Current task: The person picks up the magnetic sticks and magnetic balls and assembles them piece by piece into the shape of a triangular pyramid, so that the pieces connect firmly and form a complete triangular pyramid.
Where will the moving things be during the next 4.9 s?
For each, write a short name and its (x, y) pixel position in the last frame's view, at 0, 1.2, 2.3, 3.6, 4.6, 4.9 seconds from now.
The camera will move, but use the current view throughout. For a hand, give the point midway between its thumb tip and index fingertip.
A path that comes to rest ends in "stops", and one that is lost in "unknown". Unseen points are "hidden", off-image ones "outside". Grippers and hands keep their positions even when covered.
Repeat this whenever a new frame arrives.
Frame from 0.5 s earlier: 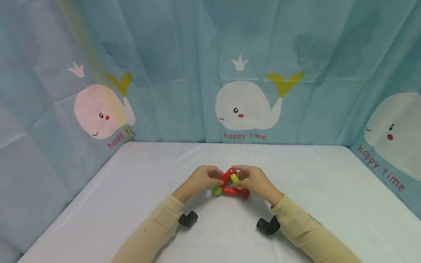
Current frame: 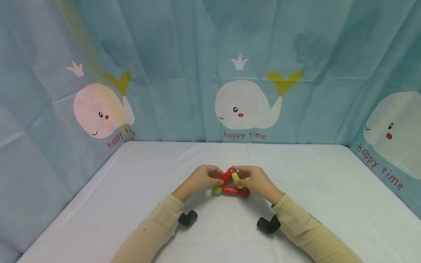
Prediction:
green magnetic ball: hidden hidden (262, 183) (252, 172) (238, 163) (234, 163)
left hand: (221, 181) (219, 181) (213, 187) stops
right hand: (230, 177) (231, 177) (257, 170) (247, 171) (232, 161) (229, 161)

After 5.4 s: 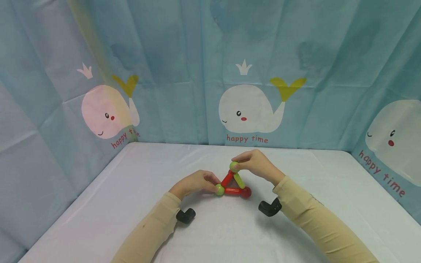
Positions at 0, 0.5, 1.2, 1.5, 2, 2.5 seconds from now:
left hand: (216, 189) (215, 189) (215, 189) (215, 190) (215, 189) (223, 180)
right hand: (228, 165) (227, 168) (228, 168) (235, 177) (234, 182) (234, 182)

